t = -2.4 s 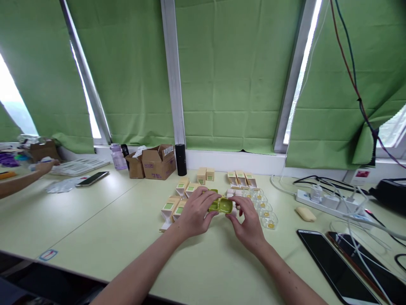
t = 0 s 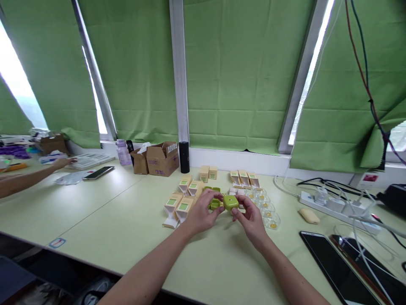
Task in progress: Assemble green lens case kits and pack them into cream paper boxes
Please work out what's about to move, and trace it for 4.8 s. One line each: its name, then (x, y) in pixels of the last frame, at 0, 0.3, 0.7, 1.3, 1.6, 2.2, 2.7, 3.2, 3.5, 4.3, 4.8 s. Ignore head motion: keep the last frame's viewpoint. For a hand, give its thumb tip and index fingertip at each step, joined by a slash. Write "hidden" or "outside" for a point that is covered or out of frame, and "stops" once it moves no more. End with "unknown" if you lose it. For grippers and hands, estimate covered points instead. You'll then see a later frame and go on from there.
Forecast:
green plastic case shell: (230, 202) (229, 204) (227, 207) (219, 194) (221, 195) (219, 194) (222, 198) (225, 202) (226, 204) stops
small yellow insert: hidden hidden hidden hidden hidden (227, 212) (230, 209) (237, 202) (235, 200) (230, 205) (229, 207)
left hand: (223, 207)/(223, 199) (225, 212)/(227, 192) (224, 212)/(233, 200) (218, 201)/(218, 187) (219, 203)/(220, 187) (218, 201)/(217, 187) (220, 205)/(221, 191) (223, 210)/(225, 196) (225, 211)/(226, 196) (226, 214)/(228, 199) (227, 215)/(230, 199)
right hand: (232, 208)/(232, 199) (232, 207)/(231, 200) (230, 206)/(228, 199) (228, 220)/(221, 215) (224, 220)/(220, 217) (232, 213)/(228, 217) (233, 205)/(228, 204) (240, 196)/(238, 207) (238, 198)/(236, 202) (234, 207)/(229, 204) (234, 208)/(229, 206)

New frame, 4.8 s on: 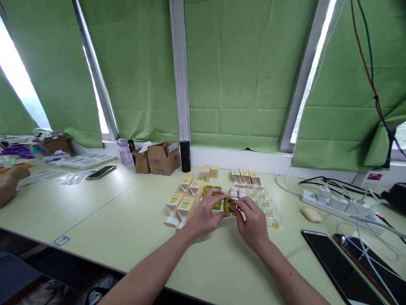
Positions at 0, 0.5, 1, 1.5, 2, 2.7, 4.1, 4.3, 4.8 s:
left hand: (229, 213)/(232, 197) (230, 214)/(233, 198) (230, 216)/(234, 199) (230, 217)/(234, 200) (226, 212)/(231, 196) (231, 212)/(230, 190) (232, 202)/(226, 206) stops
right hand: (236, 206)/(230, 204) (236, 207)/(230, 207) (234, 208)/(230, 210) (233, 208)/(229, 211) (238, 211)/(230, 204) (235, 211)/(231, 194) (234, 210)/(231, 199) stops

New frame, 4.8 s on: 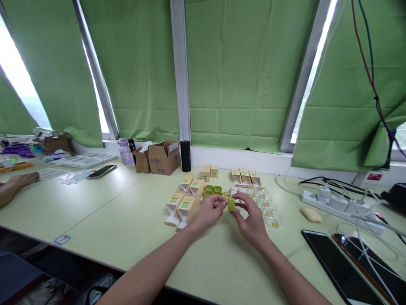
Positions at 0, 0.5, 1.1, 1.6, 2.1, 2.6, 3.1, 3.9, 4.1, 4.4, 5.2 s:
left hand: (232, 201)/(225, 205) (231, 201)/(225, 205) (230, 200)/(224, 204) (229, 200)/(223, 204) (222, 201)/(222, 194) (228, 209)/(232, 194) (227, 208)/(232, 195) (227, 207)/(231, 194) (227, 206)/(231, 194) (227, 207)/(231, 193) (225, 202)/(227, 197)

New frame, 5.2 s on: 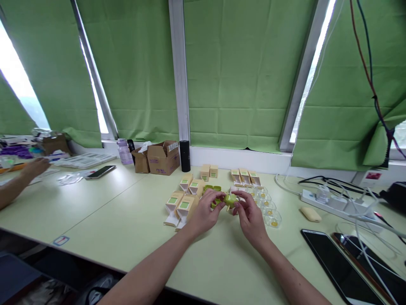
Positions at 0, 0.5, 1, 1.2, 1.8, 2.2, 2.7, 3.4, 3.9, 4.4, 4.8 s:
green plastic case shell: (231, 200) (228, 200) (230, 200) (230, 199) (228, 202) (222, 195) (222, 195) (220, 193) (221, 194) (224, 197) (225, 200)
small yellow insert: (230, 198) (227, 200) (230, 198) (230, 196) (225, 196) (222, 196) (222, 196) (221, 193) (222, 195) hidden hidden
white rounded inner container: hidden hidden hidden hidden (235, 210) (235, 210) (234, 208) (239, 195) (238, 200) (236, 199) (234, 200)
left hand: (224, 202)/(226, 197) (225, 197)/(223, 197) (225, 199)/(224, 197) (230, 207)/(226, 190) (232, 210)/(229, 194) (225, 204)/(220, 189) (225, 205)/(219, 189) (223, 201)/(220, 186) (223, 201)/(222, 187) (226, 207)/(223, 190) (225, 209)/(226, 194)
right hand: (236, 201)/(234, 194) (232, 209)/(231, 194) (232, 207)/(232, 195) (233, 206)/(232, 193) (236, 203)/(237, 191) (242, 206)/(237, 199) (239, 211)/(234, 208) (243, 196)/(237, 194) (236, 204)/(237, 194) (234, 201)/(235, 192) (234, 200)/(235, 195)

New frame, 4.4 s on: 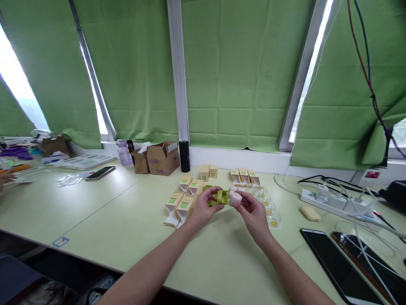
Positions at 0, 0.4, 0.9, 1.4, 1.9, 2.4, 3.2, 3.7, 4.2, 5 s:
white rounded inner container: (235, 199) (234, 200) (233, 203) (233, 204) (233, 203) (230, 201) (228, 205) stops
left hand: (226, 207)/(222, 191) (225, 209)/(225, 194) (227, 212)/(227, 196) (229, 211)/(228, 197) (230, 211)/(230, 189) (230, 202)/(231, 192) (232, 203)/(234, 195) (230, 202)/(231, 193) (235, 208)/(232, 193) (232, 203)/(233, 197)
right hand: (233, 201)/(235, 193) (233, 200)/(234, 195) (232, 201)/(231, 199) (232, 201)/(229, 194) (231, 201)/(232, 197) (230, 209)/(228, 196) (235, 208)/(226, 198) (235, 208)/(226, 195) (235, 209)/(227, 197) (234, 208)/(225, 198)

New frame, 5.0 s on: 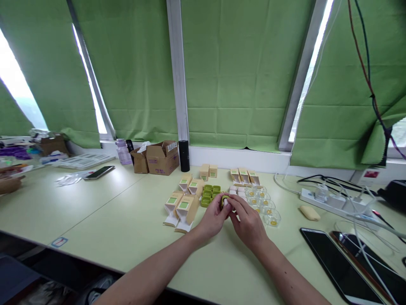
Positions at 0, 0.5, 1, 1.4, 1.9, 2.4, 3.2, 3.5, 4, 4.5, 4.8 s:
green plastic case shell: (225, 200) (225, 201) (227, 202) (230, 198) (228, 200) (225, 195) (221, 192) (221, 192) (221, 191) (219, 190) (214, 186)
white rounded inner container: (226, 203) (227, 202) (230, 199) (235, 194) (232, 196) (229, 200) (225, 197) (225, 196) (224, 195) (223, 194) (217, 189)
clear plastic cover with yellow motif: (272, 219) (272, 219) (272, 219) (272, 219) (272, 219) (272, 219) (268, 219) (261, 220) (230, 213) (233, 209) (235, 196)
left hand: (231, 203)/(232, 196) (230, 201)/(231, 196) (221, 194)/(229, 192) (223, 201)/(225, 188) (225, 206)/(230, 193) (225, 196)/(225, 196) (222, 191)/(222, 196) (222, 190)/(222, 195) (221, 191)/(222, 194) (220, 189)/(219, 192) (214, 186)/(215, 189)
right hand: (233, 208)/(225, 198) (233, 209)/(229, 195) (233, 205)/(234, 195) (237, 198)/(237, 192) (239, 197)/(232, 200) (237, 199)/(231, 204) (275, 216)/(270, 213) (267, 223)/(262, 224) (236, 216)/(232, 214) (236, 215)/(231, 201) (240, 194)/(234, 188)

